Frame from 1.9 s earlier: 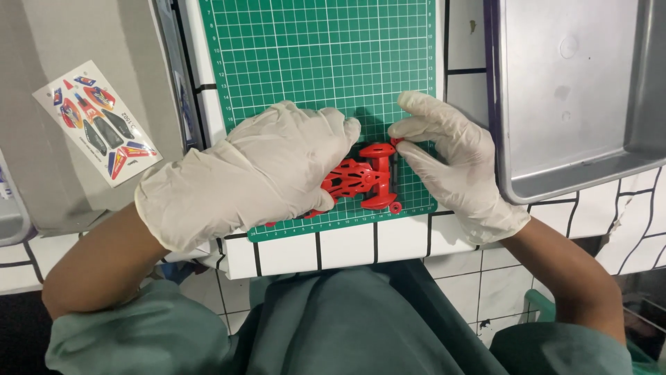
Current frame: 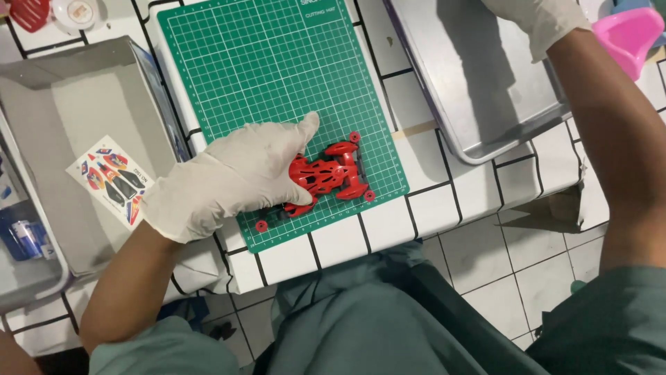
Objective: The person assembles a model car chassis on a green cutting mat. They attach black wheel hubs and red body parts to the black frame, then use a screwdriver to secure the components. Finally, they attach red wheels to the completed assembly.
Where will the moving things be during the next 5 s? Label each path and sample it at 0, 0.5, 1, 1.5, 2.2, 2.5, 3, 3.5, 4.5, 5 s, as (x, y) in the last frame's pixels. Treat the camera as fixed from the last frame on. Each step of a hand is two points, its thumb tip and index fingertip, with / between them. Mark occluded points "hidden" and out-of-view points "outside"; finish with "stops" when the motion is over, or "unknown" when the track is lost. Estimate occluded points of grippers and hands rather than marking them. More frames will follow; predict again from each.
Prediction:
red model car chassis: (310, 182) (295, 177) (303, 175) (307, 176) (306, 175) (306, 175) (308, 176) (309, 178) (306, 174) (292, 136)
small silver screw: hidden hidden (350, 135) (350, 137) (350, 140) (350, 138) (351, 138) (352, 138) (351, 135) (336, 91)
left hand: (310, 200)/(315, 107) (290, 194)/(309, 110) (296, 189)/(312, 106) (300, 191)/(313, 105) (293, 191)/(311, 104) (287, 190)/(310, 106) (296, 193)/(312, 106) (291, 190)/(311, 108) (301, 187)/(308, 105) (294, 160)/(283, 77)

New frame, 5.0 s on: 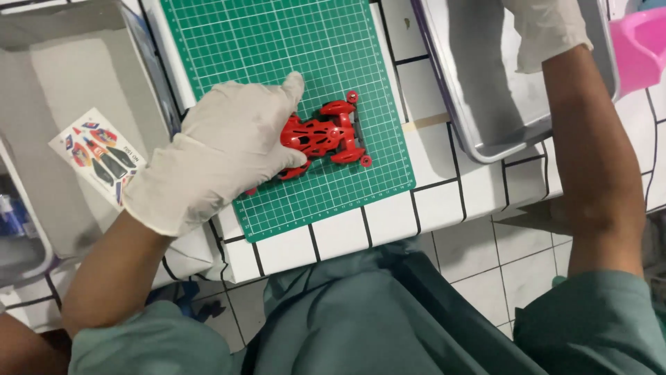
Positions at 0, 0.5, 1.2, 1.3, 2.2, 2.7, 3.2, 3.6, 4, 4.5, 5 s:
red model car chassis: (302, 141) (304, 145) (311, 148) (312, 147) (326, 154) (326, 155) (322, 154) (331, 154) (336, 156) stops
small silver screw: (353, 97) (347, 99) (330, 87) (323, 88) (328, 92) (325, 92) (322, 91) (331, 90) (334, 94) stops
small silver screw: hidden hidden (370, 139) (370, 134) stops
left hand: (302, 166)/(295, 75) (308, 165)/(281, 114) (307, 168)/(291, 145) (311, 172)/(307, 170) (337, 168)/(317, 171) (333, 171)/(316, 170) (333, 164)/(316, 167) (341, 175)/(320, 169) (335, 180)/(312, 183) (336, 188)/(318, 191) (284, 165)/(288, 167)

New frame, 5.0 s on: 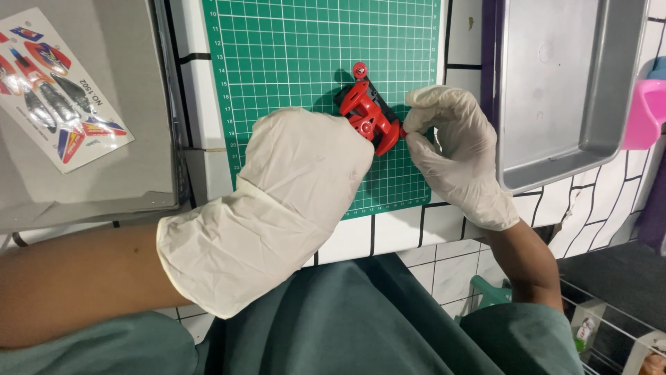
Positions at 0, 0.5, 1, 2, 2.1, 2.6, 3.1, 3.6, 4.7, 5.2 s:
red model car chassis: (344, 141) (344, 141) (347, 142) (342, 140) (345, 139) (348, 92) (347, 93) (379, 106) (378, 103) (375, 101)
small silver screw: (360, 70) (361, 71) (362, 71) (360, 66) (362, 62) (292, 5) (291, 6) (307, 100) (302, 102) (302, 102)
small silver screw: (405, 130) (404, 130) (403, 128) (408, 125) (415, 124) (378, 8) (375, 2) (353, 25) (348, 23) (348, 23)
left hand: (281, 136)/(284, 138) (299, 127)/(297, 137) (307, 202)/(285, 190) (332, 143)/(326, 150) (333, 140)/(320, 146) (355, 108)/(304, 133) (299, 113)/(380, 95) (382, 143)/(416, 107) (412, 140)/(436, 107) (408, 140)/(433, 106)
right hand: (415, 132)/(420, 107) (415, 133)/(418, 108) (420, 128)/(411, 127) (424, 126)/(421, 114) (431, 127)/(437, 107) (556, 15)/(559, 2) outside (552, 52)/(579, 24) (459, 115)/(468, 106) (456, 118)/(467, 107)

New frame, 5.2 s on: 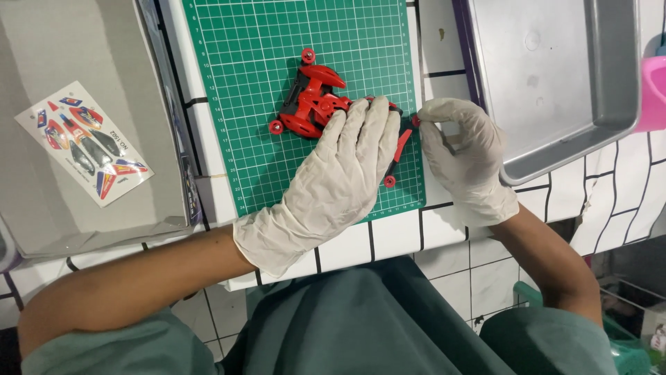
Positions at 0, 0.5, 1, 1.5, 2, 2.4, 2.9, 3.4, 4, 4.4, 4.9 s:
red model car chassis: (343, 118) (344, 118) (345, 118) (344, 118) (346, 119) (347, 118) (347, 119) (345, 119) (345, 118) (341, 123) (335, 87)
small silver screw: (418, 119) (418, 118) (419, 119) (418, 119) (422, 119) (418, 117) (419, 116) (417, 121) (418, 118) (400, 56) (400, 56)
left hand: (380, 149)/(396, 116) (381, 148)/(397, 115) (382, 146)/(398, 115) (380, 147)/(396, 116) (383, 147)/(398, 116) (380, 150)/(398, 115) (378, 151)/(399, 116) (379, 148)/(398, 117) (377, 149)/(398, 115) (376, 149)/(394, 111) (374, 108)/(372, 57)
right hand: (428, 123)/(432, 112) (428, 121)/(431, 104) (427, 120)/(430, 111) (428, 120)/(429, 113) (437, 123)/(441, 99) (431, 116)/(428, 106) (429, 117)/(429, 98) (431, 121)/(430, 96) (430, 121)/(423, 98) (433, 145)/(450, 116) (430, 166)/(446, 131)

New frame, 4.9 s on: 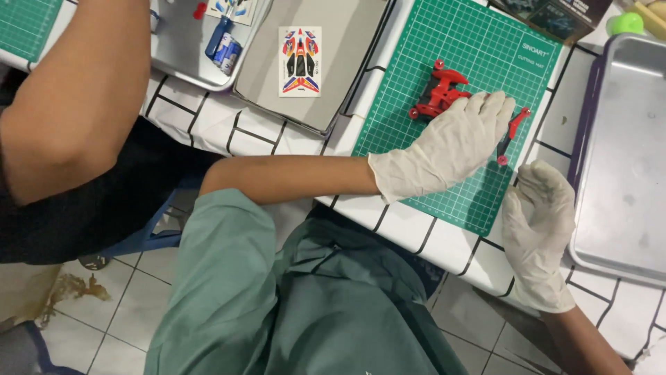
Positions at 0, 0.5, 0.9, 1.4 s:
left hand: (487, 138)/(510, 97) (232, 37)/(231, 45) (221, 61)/(215, 51) (220, 56)/(211, 59)

